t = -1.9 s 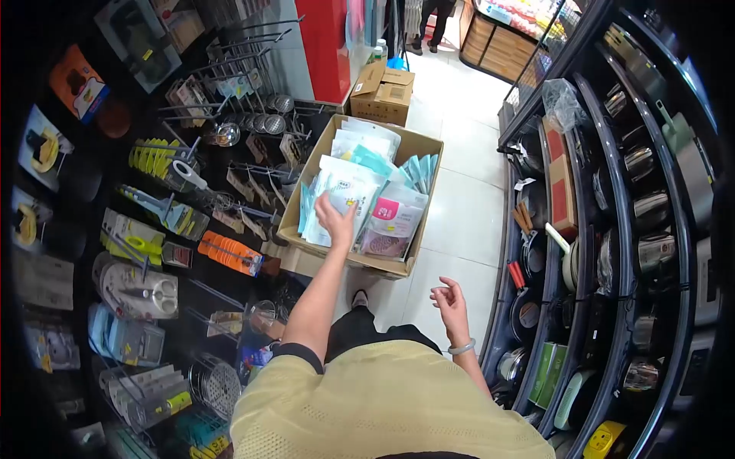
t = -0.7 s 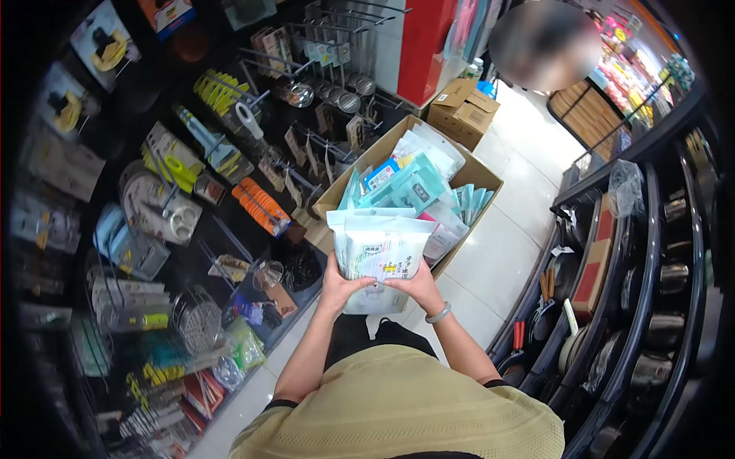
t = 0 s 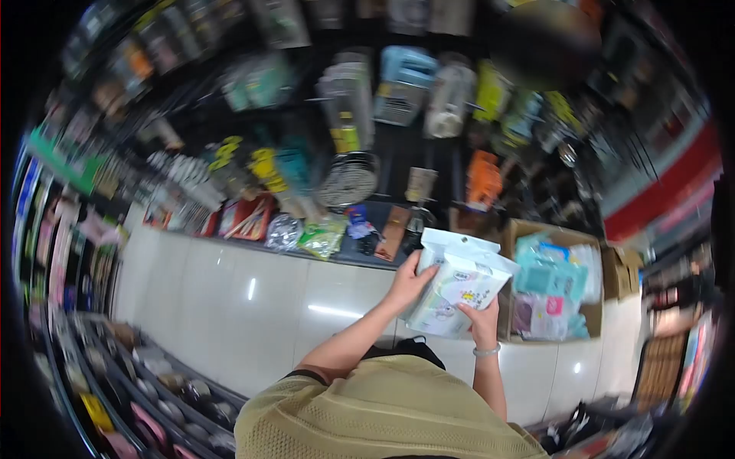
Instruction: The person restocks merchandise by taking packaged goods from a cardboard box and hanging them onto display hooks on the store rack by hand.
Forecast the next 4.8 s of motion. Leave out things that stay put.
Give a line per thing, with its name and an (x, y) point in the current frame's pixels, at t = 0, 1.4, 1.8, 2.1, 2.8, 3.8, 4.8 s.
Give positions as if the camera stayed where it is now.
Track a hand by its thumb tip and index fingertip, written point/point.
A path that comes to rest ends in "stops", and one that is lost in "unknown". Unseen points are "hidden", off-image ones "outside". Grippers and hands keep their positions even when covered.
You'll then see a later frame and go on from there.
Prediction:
white printed pouch: (450, 255) (142, 265) (135, 239) (133, 225) (138, 198) (145, 180) (144, 169)
white printed pouch: (462, 291) (183, 237) (172, 232) (167, 228) (139, 216) (142, 198) (137, 200)
left hand: (436, 268)/(433, 255) (154, 277)/(147, 276) (144, 251)/(141, 251) (138, 229)/(137, 231) (139, 196)/(140, 197) (146, 175)/(149, 179) (137, 193)/(138, 192)
right hand: (458, 306)/(476, 284) (188, 240)/(190, 230) (178, 229)/(177, 221) (170, 228)/(172, 220) (140, 217)/(142, 211) (142, 201)/(145, 195) (138, 204)/(144, 194)

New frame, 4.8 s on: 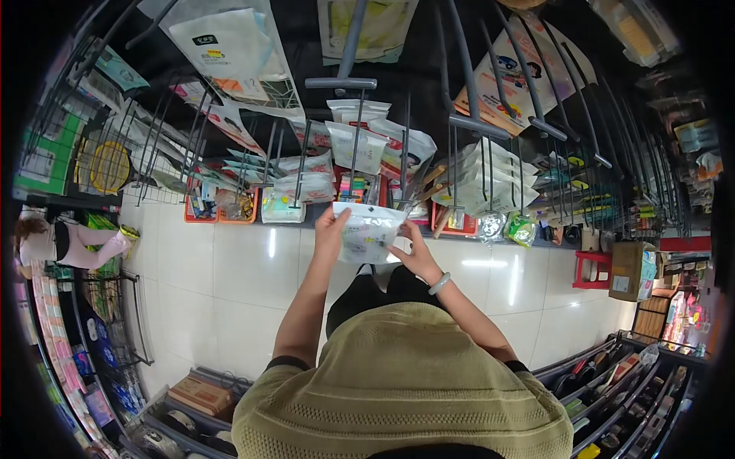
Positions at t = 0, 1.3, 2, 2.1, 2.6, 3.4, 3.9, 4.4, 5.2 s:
white printed pouch: (367, 233) (356, 163) hidden hidden hidden hidden hidden hidden hidden
left hand: (349, 213)/(351, 208) (334, 147)/(333, 142) (459, 262)/(461, 265) (468, 260)/(468, 262) (515, 277)/(510, 273) (588, 305)/(589, 305) (621, 301)/(620, 302) (646, 286)/(647, 277) (645, 287)/(645, 281)
right hand: (390, 247)/(405, 220) (444, 288)/(449, 276) (503, 316)/(507, 309) (513, 329)/(517, 323) (544, 352)/(545, 347) (556, 374)/(554, 375) (582, 365)/(580, 364) (602, 350)/(599, 350) (622, 333)/(620, 333)

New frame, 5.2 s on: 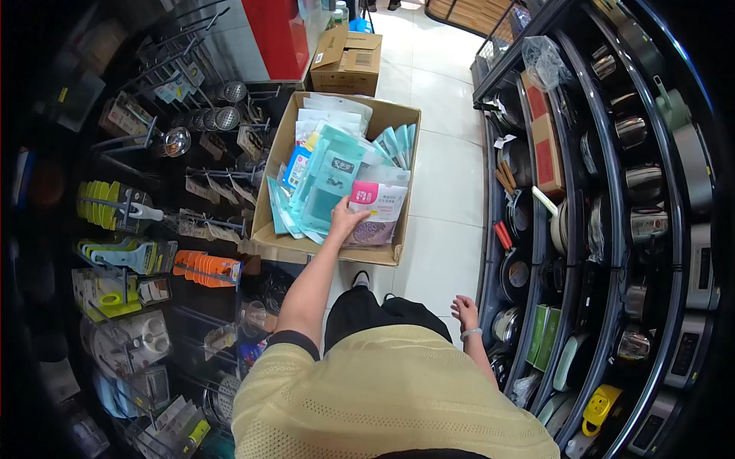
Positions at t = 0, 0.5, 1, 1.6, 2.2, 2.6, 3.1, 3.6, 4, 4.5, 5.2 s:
pink and purple packet: (377, 209) (337, 218) (387, 287) (353, 230) (366, 217) (366, 217) hidden hidden hidden hidden hidden
steamer cloth pack with green pattern: hidden (395, 212) (429, 309) (469, 289) (422, 338) (334, 448) outside outside outside outside hidden
steamer cloth pack with green pattern: hidden (383, 206) (409, 289) (461, 275) (422, 303) (341, 399) outside outside outside outside outside
steamer cloth pack with green pattern: hidden (378, 210) (408, 293) (465, 276) (436, 305) (354, 395) outside outside outside outside outside
left hand: (368, 214)/(355, 199) (331, 229)/(331, 210) (387, 304)/(363, 295) (353, 258)/(337, 249) (378, 366)/(381, 339) (359, 441)/(353, 431) outside outside outside outside outside
right hand: (456, 300)/(456, 296) (437, 221)/(429, 204) (426, 279)/(417, 267) (482, 277)/(475, 266) (447, 285)/(422, 282) (364, 377)/(342, 375) outside outside outside outside outside

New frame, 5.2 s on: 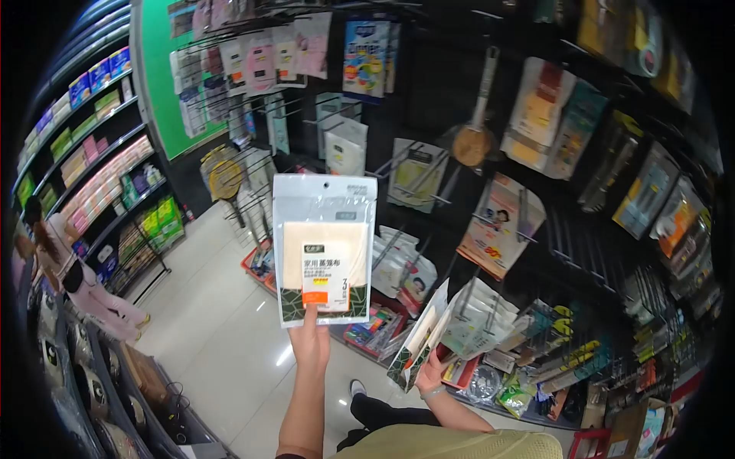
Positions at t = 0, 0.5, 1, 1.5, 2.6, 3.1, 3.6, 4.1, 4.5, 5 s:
steamer cloth pack with green pattern: (325, 250) (252, 149) (223, 83) (211, 70) (263, 58) (216, 62) stops
steamer cloth pack with green pattern: (418, 333) (338, 261) (330, 236) (280, 237) (255, 208) (241, 161) (189, 113) (203, 73) (205, 70) (243, 61)
steamer cloth pack with green pattern: (427, 341) (355, 282) (357, 260) (311, 266) (295, 243) (288, 197) (255, 162) (259, 188) (254, 193) (268, 194)
left hand: (313, 305)/(302, 287) (244, 215)/(240, 205) (216, 110)/(216, 105) (209, 88)/(212, 84) (262, 75)/(264, 74) (214, 124)/(238, 120) (203, 151)/(214, 145) (194, 88)/(201, 84) (194, 82)/(201, 79) (237, 77)/(245, 75)
right hand: (435, 350)/(420, 340) (362, 288)/(345, 282) (358, 274)/(347, 264) (309, 277)/(309, 266) (292, 255)/(307, 243) (283, 208)/(300, 198) (254, 173)/(266, 163) (259, 203)/(272, 194) (255, 209)/(266, 199) (267, 210)/(279, 201)

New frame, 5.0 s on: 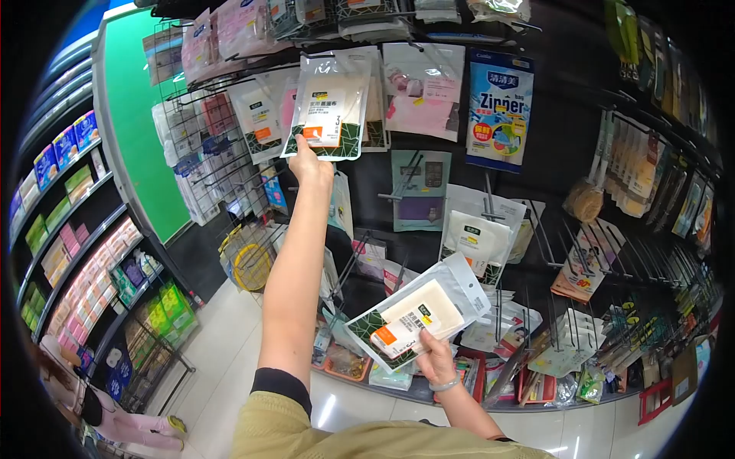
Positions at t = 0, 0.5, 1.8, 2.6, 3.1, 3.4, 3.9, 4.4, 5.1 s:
steamer cloth pack with green pattern: (418, 313) (436, 294) (292, 119) (334, 108) (334, 108) hidden hidden hidden hidden
left hand: (297, 136)/(305, 131) (321, 258)/(336, 241) (274, 151)/(271, 142) (327, 174)/(335, 176) (547, 415)/(545, 410) (573, 450)/(578, 446) (508, 429)/(510, 424) (613, 410)/(610, 411) (640, 401)/(635, 402)
right hand: (423, 333)/(425, 314) (443, 312)/(448, 290) (392, 344)/(383, 326) (432, 394)/(428, 382) (520, 412)/(507, 405) (582, 449)/(575, 442) unknown

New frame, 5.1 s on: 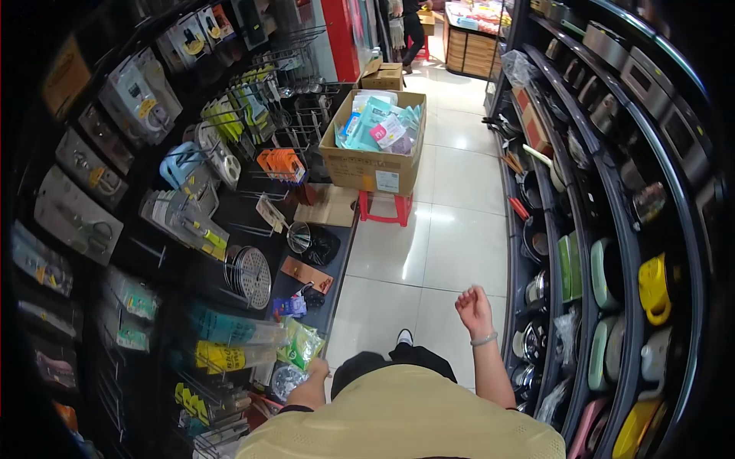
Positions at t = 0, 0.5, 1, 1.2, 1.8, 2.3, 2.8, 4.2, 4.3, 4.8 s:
bunch of teal packets: (370, 124) (370, 124) (370, 124) (370, 124) (369, 121) (366, 114) (356, 73) (335, 166) (333, 183) (319, 310)
left hand: (326, 359)/(324, 363) (340, 293)/(341, 291) (359, 167)/(360, 166) (360, 163)/(361, 163) (357, 166)/(358, 167) (362, 160)/(362, 161) (362, 101)/(330, 89) (344, 153)/(325, 159) (351, 180)/(331, 185) (373, 343)/(355, 347)
right hand: (473, 286)/(472, 294) (413, 190)/(405, 192) (418, 117)/(415, 119) (404, 102)/(406, 104) (383, 110)/(391, 104) (379, 102)/(381, 103) (366, 61)/(361, 60) (356, 164)/(341, 174) (354, 180)/(340, 190) (345, 277)/(338, 295)

